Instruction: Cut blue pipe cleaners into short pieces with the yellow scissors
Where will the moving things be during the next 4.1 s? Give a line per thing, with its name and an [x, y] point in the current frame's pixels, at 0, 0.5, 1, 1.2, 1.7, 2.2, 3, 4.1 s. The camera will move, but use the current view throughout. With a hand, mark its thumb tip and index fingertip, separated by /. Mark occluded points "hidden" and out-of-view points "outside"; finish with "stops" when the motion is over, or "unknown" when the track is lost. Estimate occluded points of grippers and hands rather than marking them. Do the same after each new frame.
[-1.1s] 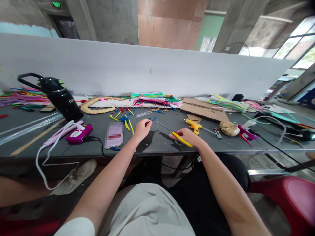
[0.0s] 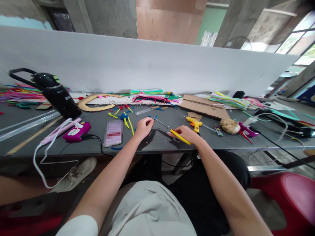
left hand: [153, 121]/[154, 124] [154, 121]/[155, 124] [154, 121]/[155, 119] [156, 124]/[158, 114] [154, 122]/[159, 117] [153, 124]/[159, 120] [150, 125]/[158, 120] [146, 121]/[151, 117]

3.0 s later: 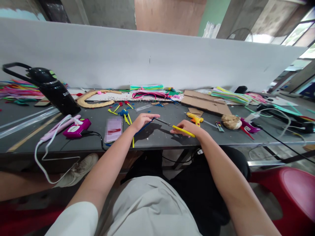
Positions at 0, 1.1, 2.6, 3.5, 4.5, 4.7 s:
left hand: [151, 122]/[159, 116] [146, 118]/[151, 113] [150, 120]/[157, 113] [151, 113]/[158, 112] stops

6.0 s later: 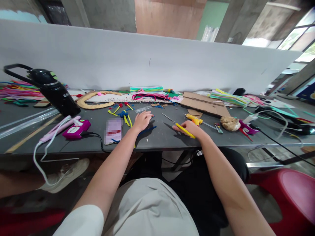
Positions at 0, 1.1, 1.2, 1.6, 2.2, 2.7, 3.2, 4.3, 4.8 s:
yellow-handled scissors: [179, 126] [177, 131] [176, 130] [173, 129] [174, 129] [173, 129] [173, 130] [172, 130] [179, 129]
right hand: [173, 129]/[184, 134] [172, 135]/[184, 137] [172, 135]/[184, 137] [169, 134]/[181, 136] [169, 134]/[181, 136] [168, 133]/[180, 136] [168, 134]/[181, 136] [167, 135]/[180, 136] [175, 133]/[186, 136]

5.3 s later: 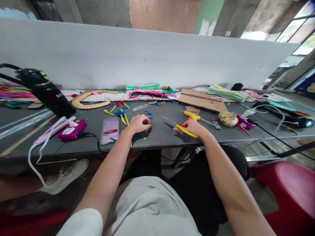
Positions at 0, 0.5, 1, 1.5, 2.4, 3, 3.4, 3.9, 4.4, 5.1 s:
yellow-handled scissors: [178, 127] [179, 127] [176, 129] [173, 128] [172, 129] [171, 129] [171, 129] [178, 127] stops
left hand: [151, 125]/[148, 125] [148, 119]/[150, 117] [147, 111]/[153, 118] [145, 109]/[154, 117] [147, 110]/[155, 119] [146, 110]/[155, 119] [147, 110]/[155, 119] [149, 117]/[153, 119] [153, 131]/[150, 127] [147, 115]/[149, 115]

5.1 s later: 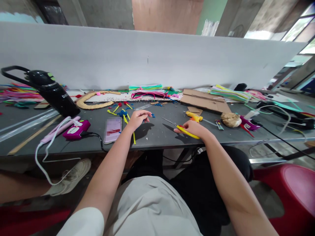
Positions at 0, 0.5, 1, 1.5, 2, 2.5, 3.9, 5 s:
yellow-handled scissors: [180, 128] [177, 129] [175, 130] [174, 129] [174, 130] [173, 131] [182, 126] [175, 129]
long blue pipe cleaner: [138, 127] [141, 128] [142, 129] [142, 129] [143, 129] [143, 129] [146, 138] [142, 125]
left hand: [149, 116]/[152, 115] [150, 117]/[155, 116] [149, 115]/[158, 118] [150, 115]/[158, 119] [150, 115]/[158, 120] [151, 115]/[158, 121] [156, 139]/[155, 137] [148, 113]/[155, 115]
right hand: [175, 132]/[188, 134] [172, 135]/[186, 134] [171, 136]/[182, 137] [171, 136]/[181, 136] [170, 136]/[180, 138] [169, 136]/[180, 138] [177, 129]/[189, 133] [171, 134]/[184, 135]

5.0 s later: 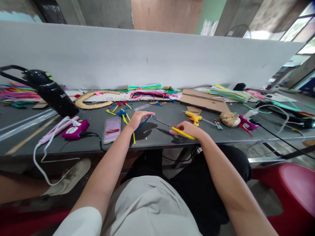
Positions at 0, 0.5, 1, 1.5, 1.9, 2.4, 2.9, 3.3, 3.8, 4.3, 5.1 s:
yellow-handled scissors: [174, 128] [173, 128] [172, 129] [171, 129] [173, 130] [181, 127] [181, 126] [181, 125] [178, 128] [174, 129] [173, 129]
long blue pipe cleaner: [141, 125] [142, 126] [142, 127] [142, 127] [144, 137] [144, 137] [148, 135] [141, 126] [143, 125] [148, 129] [149, 131]
left hand: [147, 113]/[154, 115] [147, 111]/[156, 117] [148, 112]/[156, 118] [147, 112]/[156, 119] [149, 112]/[154, 118] [151, 118]/[154, 119] [152, 140]/[151, 134] [153, 120]/[151, 120] [149, 116]/[151, 115] [147, 114]/[154, 118] [149, 115]/[156, 118]
right hand: [170, 134]/[183, 135] [170, 134]/[181, 135] [169, 134]/[179, 136] [168, 135]/[179, 136] [169, 135]/[181, 135] [176, 130]/[188, 133] unknown

